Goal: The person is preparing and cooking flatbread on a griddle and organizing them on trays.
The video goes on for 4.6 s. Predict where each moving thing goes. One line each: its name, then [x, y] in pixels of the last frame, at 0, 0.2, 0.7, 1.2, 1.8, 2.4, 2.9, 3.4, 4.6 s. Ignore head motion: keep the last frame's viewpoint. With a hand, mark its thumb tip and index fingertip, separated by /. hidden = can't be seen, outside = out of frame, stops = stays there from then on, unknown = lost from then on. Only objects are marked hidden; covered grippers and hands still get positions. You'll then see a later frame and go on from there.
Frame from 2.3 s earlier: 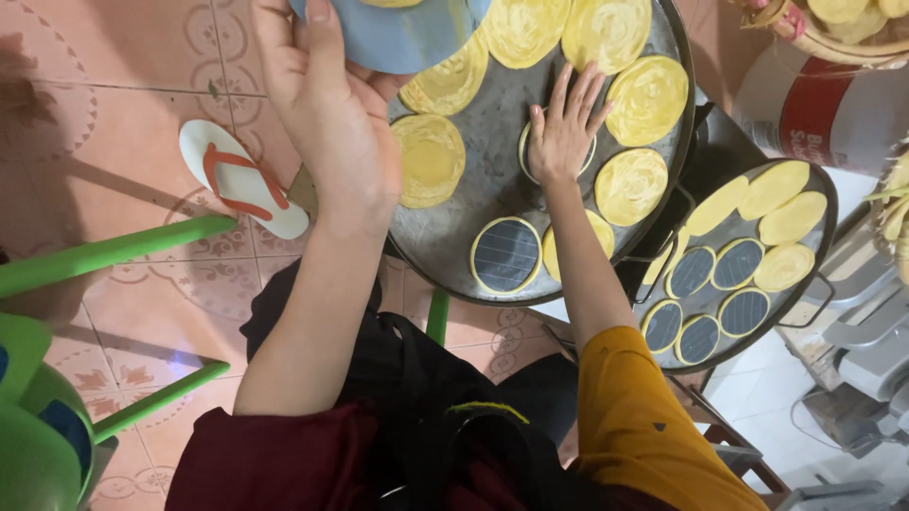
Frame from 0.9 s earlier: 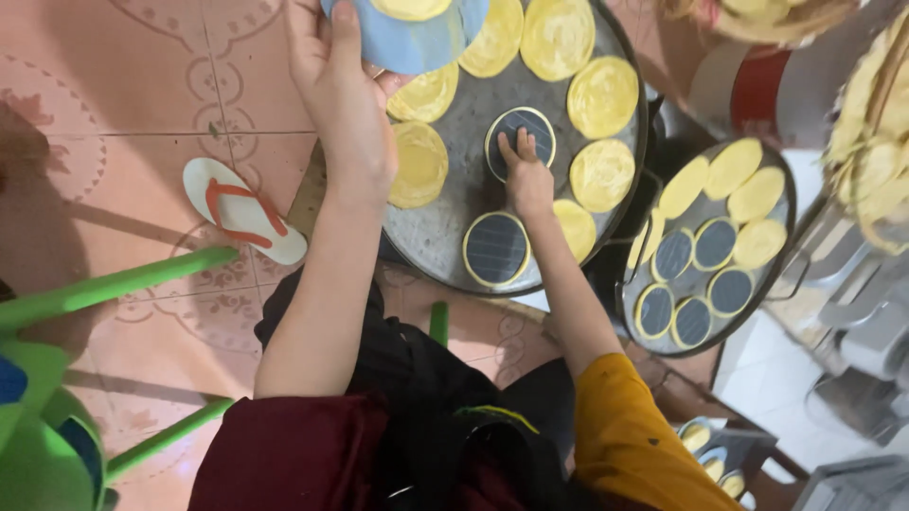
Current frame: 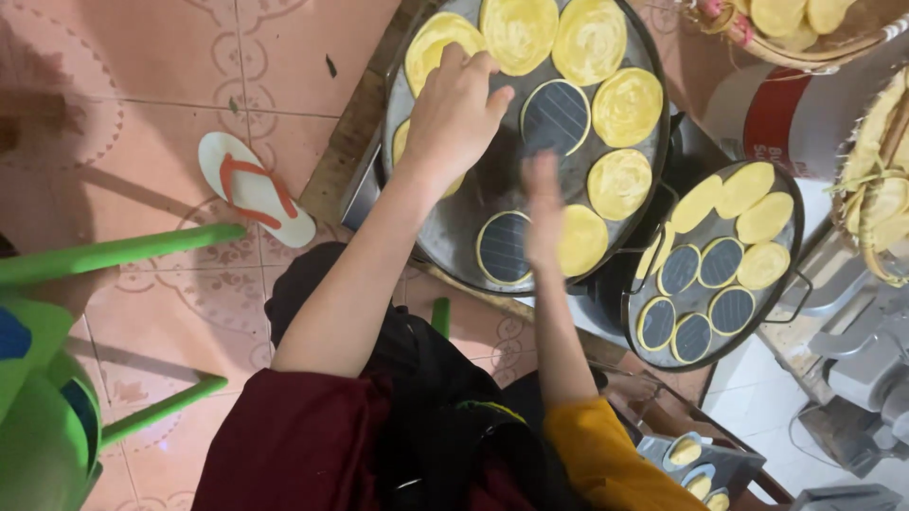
blue plastic disc: [540, 163] [510, 161] [500, 177] hidden hidden [505, 177] [492, 176] stops
yellow flatbread dough: hidden hidden hidden hidden hidden hidden [473, 189] [496, 175] [496, 175]
left hand: [507, 95]/[492, 74] [509, 91]/[495, 72] [499, 81]/[486, 62] [502, 78]/[490, 63] [484, 80]/[473, 64] [499, 94]/[491, 80] [513, 111]/[510, 88] [517, 128]/[517, 105] [499, 102]/[504, 79]
right hand: [530, 195]/[519, 164] [511, 178]/[505, 160] [449, 197]/[444, 168] [469, 145]/[494, 110] [472, 154]/[492, 118] [453, 210]/[469, 174] [478, 182]/[484, 150] [469, 182]/[486, 151] [478, 172]/[482, 164]

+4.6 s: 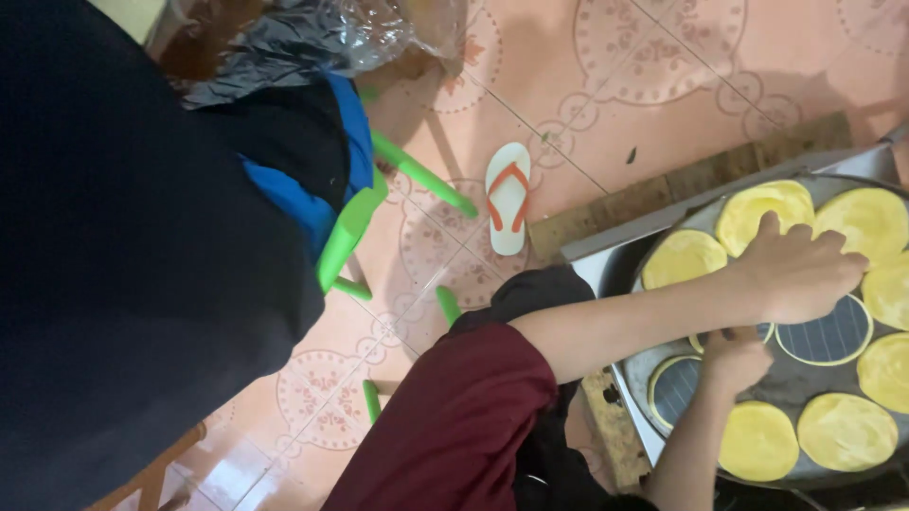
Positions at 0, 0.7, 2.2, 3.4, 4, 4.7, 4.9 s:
left hand: [830, 286]/[845, 273] [837, 375]/[843, 367] outside outside outside outside outside
right hand: [713, 317]/[723, 315] outside unknown

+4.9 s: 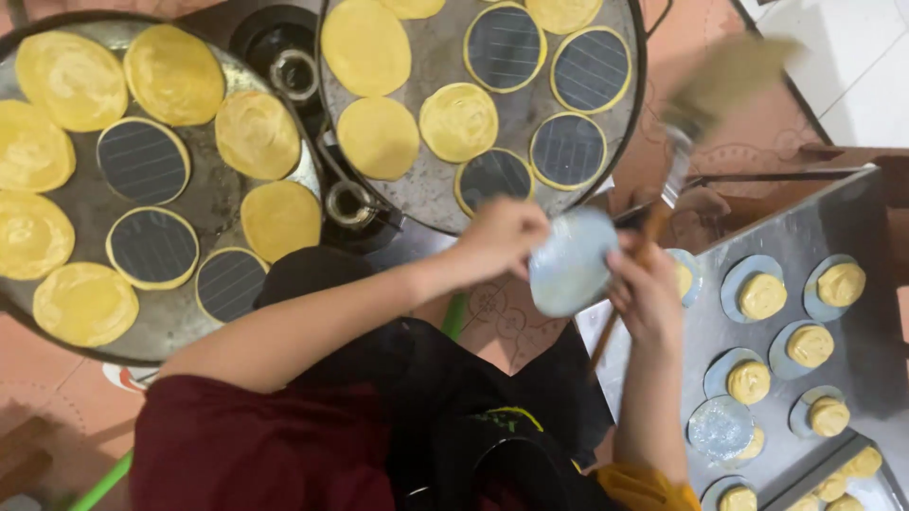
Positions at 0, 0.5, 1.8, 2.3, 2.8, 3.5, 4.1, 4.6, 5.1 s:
wooden-handled metal spatula: [663, 206] [773, 392] [562, 117] [739, 326] [745, 396] [674, 265] [652, 235] [587, 296] [571, 246]
blue plastic disc: [572, 263] [695, 402] stops
blue plastic disc: [504, 47] [505, 42] [408, 102] [648, 337] [705, 422] stops
blue plastic disc: [494, 180] [494, 180] [494, 180] [494, 180] [493, 183] [418, 122] [409, 115] hidden hidden
yellow flatbread: [494, 182] [494, 182] [494, 182] [494, 182] [494, 182] [494, 182] [494, 182] [481, 185] [467, 191]
left hand: [540, 224]/[542, 230] [500, 79]/[498, 74] [345, 90]/[355, 87] [542, 237]/[538, 230] [487, 221]/[483, 208] [352, 86]/[360, 113] [334, 80]/[335, 98] unknown
right hand: [623, 254]/[631, 259] [747, 409]/[755, 406] [569, 152]/[574, 121] [676, 353]/[693, 364] [724, 428]/[728, 430] [643, 247]/[641, 248] [627, 245]/[643, 231] [598, 299]/[584, 280] [571, 248]/[577, 231]

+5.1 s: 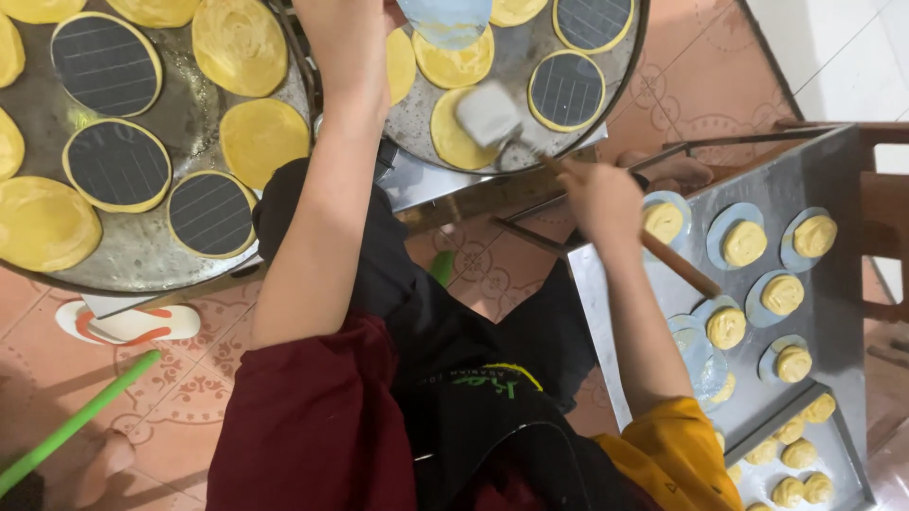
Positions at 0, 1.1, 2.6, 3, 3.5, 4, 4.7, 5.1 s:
wooden-handled metal spatula: [568, 177] [746, 338] [757, 334] [758, 321] [745, 311] [747, 318] outside [706, 421]
blue plastic disc: [567, 89] [556, 93] [669, 319] stops
blue plastic disc: [592, 17] [592, 17] [592, 17] [602, 28] [594, 35] outside [619, 292] [617, 284]
right hand: [568, 179]/[574, 164] [724, 356]/[724, 355] [720, 341]/[727, 338] [719, 332]/[725, 327] [711, 321]/[719, 317] [707, 326]/[714, 322] outside [686, 453]/[717, 437]

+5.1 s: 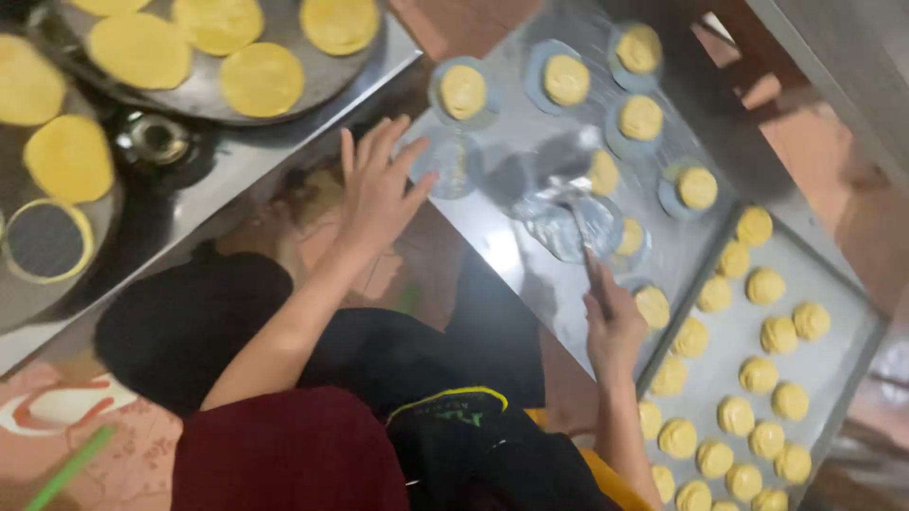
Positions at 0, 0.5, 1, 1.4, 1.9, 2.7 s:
wooden-handled metal spatula: [589, 255] outside outside outside outside outside
left hand: [433, 177]/[423, 143] outside outside outside outside outside
right hand: [587, 298]/[604, 265] outside outside outside outside outside

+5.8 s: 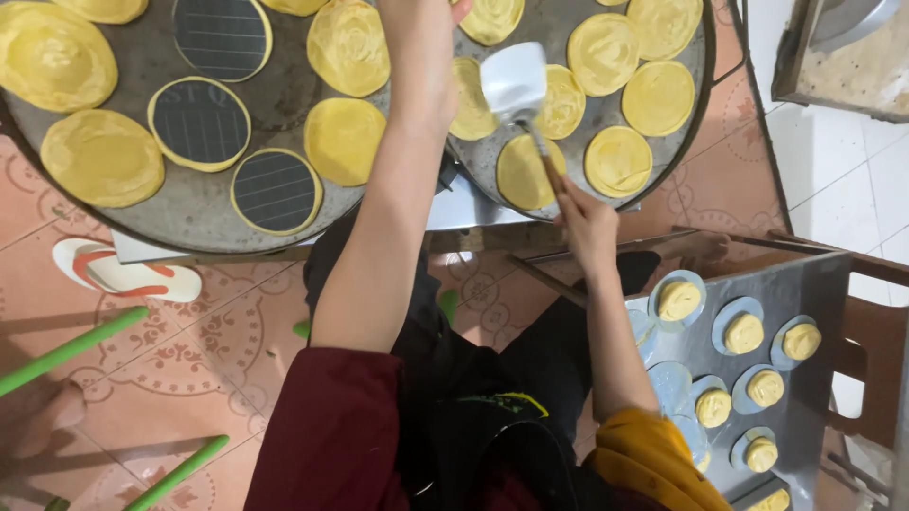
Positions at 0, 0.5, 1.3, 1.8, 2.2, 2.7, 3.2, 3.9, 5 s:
wooden-handled metal spatula: [548, 163] [761, 442] hidden hidden hidden [671, 484] outside outside outside
blue plastic disc: [685, 439] [685, 439] [685, 439] [685, 439] [685, 439] [685, 439] [690, 457] outside [642, 492]
blue plastic disc: [669, 386] [669, 386] [669, 386] [669, 386] [669, 386] [669, 386] [669, 386] [669, 386] [675, 439]
blue plastic disc: hidden hidden hidden hidden hidden hidden hidden [692, 447] [709, 359]
right hand: [561, 198]/[563, 175] [751, 449]/[752, 439] [485, 224]/[479, 222] [475, 215]/[478, 202] [599, 368]/[621, 358] outside outside outside/[644, 502] [680, 457]/[700, 457]

